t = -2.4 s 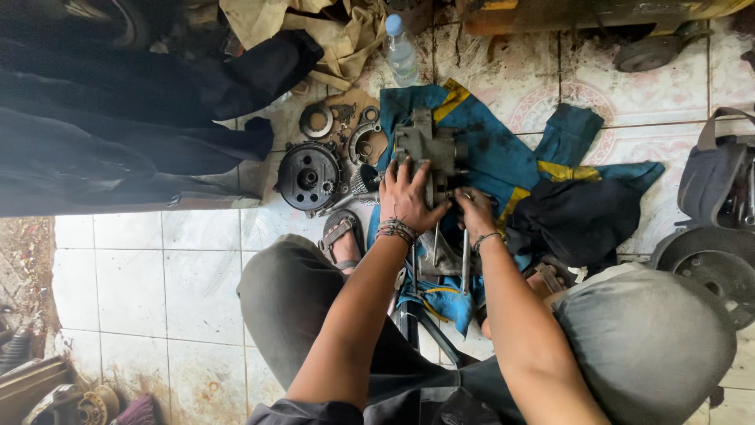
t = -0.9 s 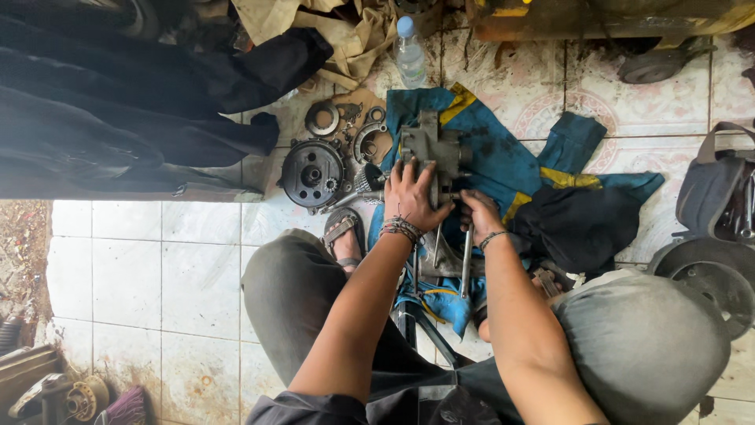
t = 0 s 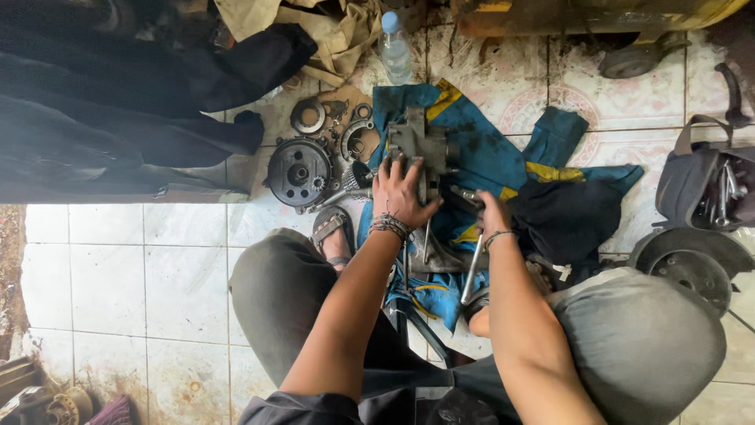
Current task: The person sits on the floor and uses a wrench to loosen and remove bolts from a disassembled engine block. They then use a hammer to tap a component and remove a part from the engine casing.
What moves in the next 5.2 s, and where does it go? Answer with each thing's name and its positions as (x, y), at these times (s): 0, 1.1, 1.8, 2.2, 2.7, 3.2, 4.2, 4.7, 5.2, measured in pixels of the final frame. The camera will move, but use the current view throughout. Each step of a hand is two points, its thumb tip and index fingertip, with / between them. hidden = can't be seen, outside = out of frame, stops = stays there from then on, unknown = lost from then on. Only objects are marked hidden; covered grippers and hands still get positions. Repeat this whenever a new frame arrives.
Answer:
L-shaped metal socket wrench: (479, 242) (499, 192) (498, 190) (499, 187) (493, 194) (496, 194) (496, 187) (507, 189) (507, 188)
right hand: (476, 190)/(476, 205) (556, 174)/(545, 178) (540, 172)/(556, 166) (554, 154)/(549, 161) (555, 153)/(548, 164) (552, 153)/(546, 160) (562, 160)/(559, 180) (544, 176)/(542, 187) (540, 171)/(549, 187)

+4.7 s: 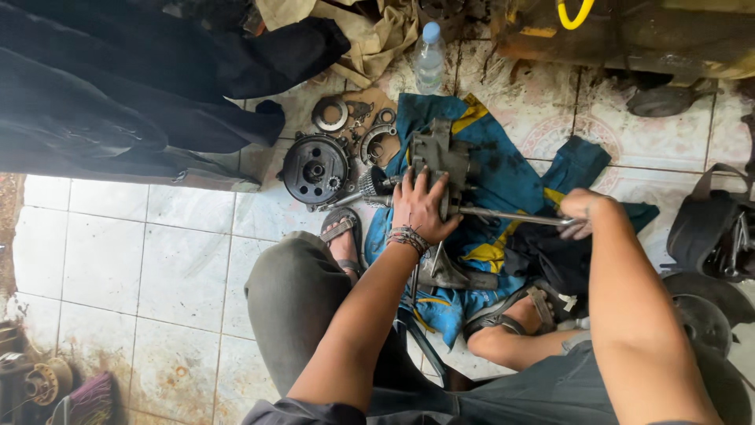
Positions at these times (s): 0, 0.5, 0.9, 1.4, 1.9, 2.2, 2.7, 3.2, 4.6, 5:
L-shaped metal socket wrench: (523, 217) (521, 214) (513, 218) (511, 219) (507, 215) (506, 214) (507, 217) (504, 214) (501, 218) (500, 220)
right hand: (563, 209)/(558, 219) (557, 203)/(564, 219) (563, 218)/(551, 226) (559, 209)/(555, 210) (543, 207)/(540, 224) (541, 217)/(540, 220) (535, 215)/(529, 224) (556, 211)/(545, 215) (543, 209)/(529, 223) (551, 220)/(546, 230)

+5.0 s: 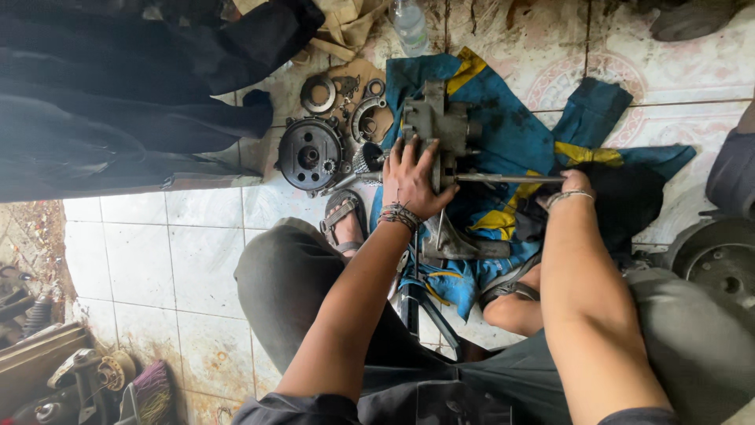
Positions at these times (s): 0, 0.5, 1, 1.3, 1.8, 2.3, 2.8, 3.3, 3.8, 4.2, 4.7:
L-shaped metal socket wrench: (516, 178) (501, 178) (505, 176) (511, 178) (536, 188) (497, 222) (489, 228) (501, 225) (485, 229) (484, 225) (482, 222)
right hand: (572, 171)/(567, 182) (554, 160)/(546, 163) (557, 156)/(550, 162) (553, 172)/(542, 172) (610, 151)/(594, 162) (499, 144)/(508, 163) (463, 163)/(473, 175) (462, 163)/(468, 174) (463, 163)/(472, 177) (465, 167)/(473, 173) (468, 168)/(479, 184)

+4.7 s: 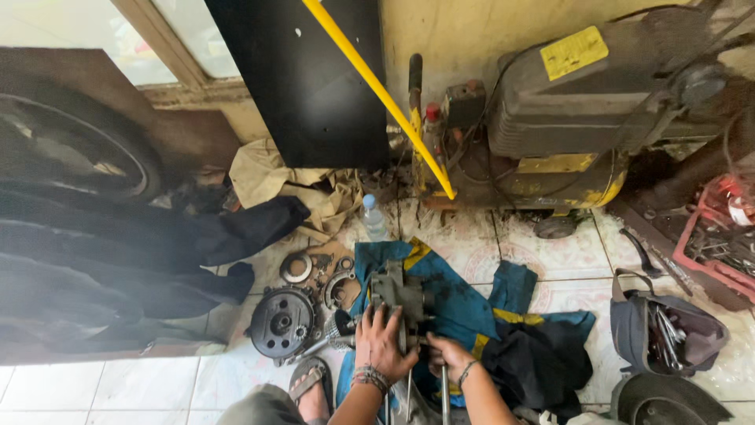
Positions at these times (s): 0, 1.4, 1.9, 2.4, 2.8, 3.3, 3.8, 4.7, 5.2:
L-shaped metal socket wrench: (445, 384) (457, 384) (456, 386) (459, 381) (449, 383) (436, 375) (441, 373) (440, 372) (439, 365)
left hand: (416, 350)/(401, 307) (413, 351)/(400, 308) (414, 353)/(402, 309) (415, 346)/(401, 308) (417, 347)/(401, 308) (416, 347)/(400, 307) (413, 346)/(399, 306) (415, 355)/(383, 307) (417, 354)/(384, 309)
right hand: (426, 331)/(437, 345) (421, 338)/(426, 347) (419, 334)/(420, 342) (430, 354)/(443, 339) (429, 365)/(442, 342) (423, 365)/(444, 341) (434, 358)/(443, 334) (438, 347)/(435, 356) (438, 347)/(436, 356)

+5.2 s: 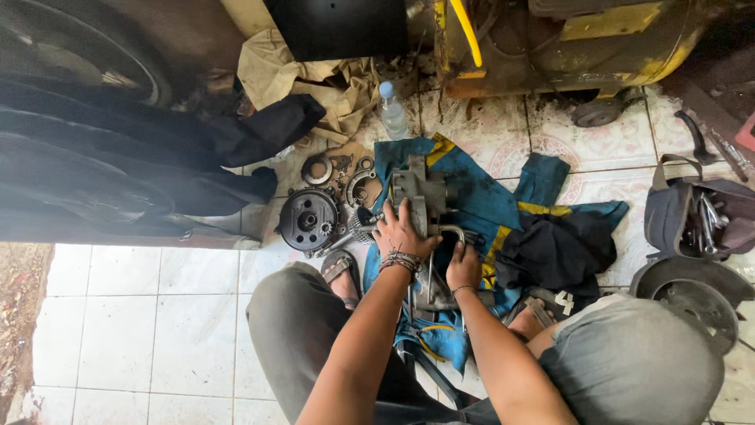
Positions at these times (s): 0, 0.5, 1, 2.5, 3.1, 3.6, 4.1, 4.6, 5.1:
L-shaped metal socket wrench: (461, 256) (462, 256) (464, 256) (485, 245) (485, 248) (483, 261) (474, 263) (491, 243) (490, 235)
right hand: (461, 240)/(459, 249) (459, 242)/(459, 254) (460, 237)/(460, 254) (472, 231)/(465, 230) (471, 231)/(466, 227) (465, 238)/(462, 231) (460, 250)/(458, 248) (470, 235)/(470, 238) (473, 226)/(473, 231)

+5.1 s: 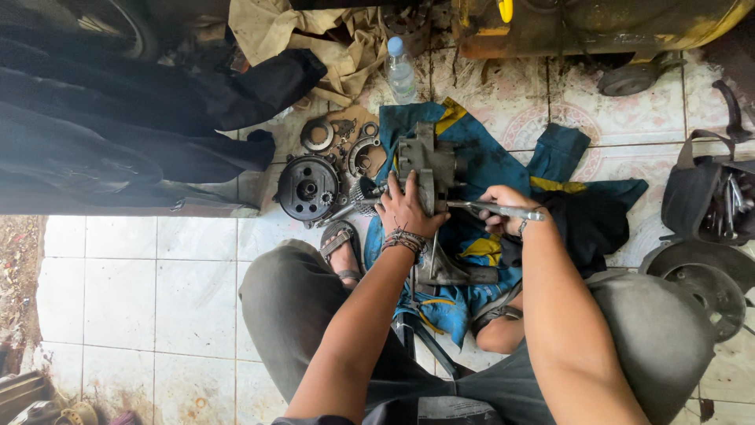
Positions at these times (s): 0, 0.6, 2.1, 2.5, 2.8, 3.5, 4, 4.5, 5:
L-shaped metal socket wrench: (498, 210) (487, 214) (490, 209) (479, 246) (467, 241) (467, 251) (479, 236) stops
left hand: (446, 219)/(411, 173) (448, 219)/(412, 172) (448, 218)/(411, 171) (447, 222)/(409, 172) (446, 226)/(409, 173) (446, 223)/(409, 173) (438, 220)/(406, 180) (444, 299)/(439, 279) (449, 277)/(437, 265)
right hand: (480, 200)/(480, 205) (468, 209)/(477, 208) (456, 196)/(471, 198) (473, 256)/(486, 219) (461, 247)/(467, 241) (464, 219)/(463, 221) (464, 205)/(462, 198) (465, 202)/(469, 193) (465, 199)/(467, 192)

